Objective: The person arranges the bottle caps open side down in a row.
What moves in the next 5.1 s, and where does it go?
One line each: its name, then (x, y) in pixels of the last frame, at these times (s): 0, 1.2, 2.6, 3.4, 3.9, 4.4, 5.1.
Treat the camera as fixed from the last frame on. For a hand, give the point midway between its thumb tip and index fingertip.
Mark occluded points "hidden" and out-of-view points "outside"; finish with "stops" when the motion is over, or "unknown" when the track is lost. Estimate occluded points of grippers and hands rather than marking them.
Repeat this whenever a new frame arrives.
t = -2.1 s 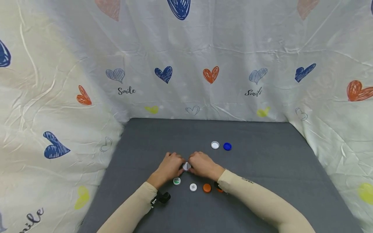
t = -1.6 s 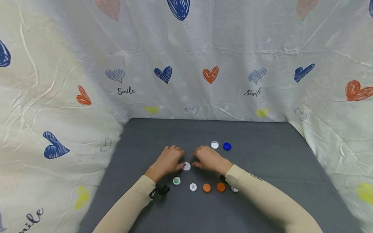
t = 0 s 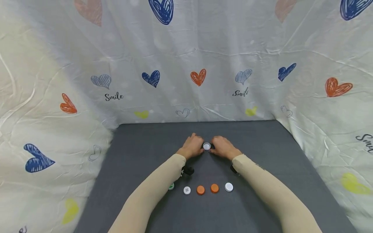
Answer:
white bottle cap: (207, 146) (204, 144) (195, 158) (193, 156) (195, 157) (196, 158) (196, 167)
left hand: (202, 148) (200, 145) (190, 159) (189, 160) (189, 159) (193, 159) (192, 169)
right hand: (210, 150) (204, 145) (195, 160) (196, 158) (196, 159) (197, 160) (196, 169)

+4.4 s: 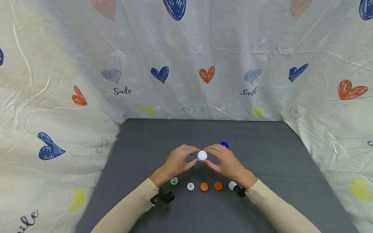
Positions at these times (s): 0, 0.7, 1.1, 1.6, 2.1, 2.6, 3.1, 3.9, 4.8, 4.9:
white bottle cap: (202, 155) (200, 165) stops
blue bottle cap: (224, 145) (224, 145) (224, 145) (224, 145) (224, 145) (224, 145) (226, 145) (224, 145) (217, 141) (216, 141)
left hand: (199, 157) (197, 166) (196, 168) (196, 158) (210, 146) (219, 146) (220, 146) (218, 146) (212, 142) (211, 142)
right hand: (203, 157) (200, 167) (200, 169) (206, 159) (219, 145) (225, 146) (226, 147) (224, 145) (217, 142) (216, 143)

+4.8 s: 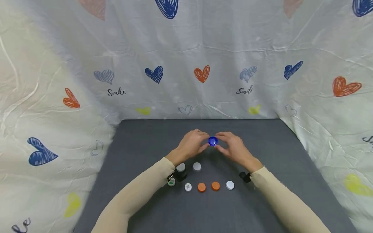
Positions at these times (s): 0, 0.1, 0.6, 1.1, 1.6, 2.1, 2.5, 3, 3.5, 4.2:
blue bottle cap: (213, 141) (211, 141) (203, 148) (196, 158) (195, 161) (195, 161) (193, 159) (195, 160) (208, 158) (214, 164)
left hand: (208, 142) (207, 142) (199, 149) (191, 160) (190, 162) (190, 162) (189, 163) (191, 163) (204, 159) (210, 166)
right hand: (213, 142) (212, 143) (204, 149) (197, 160) (196, 163) (196, 162) (196, 161) (196, 161) (208, 159) (214, 165)

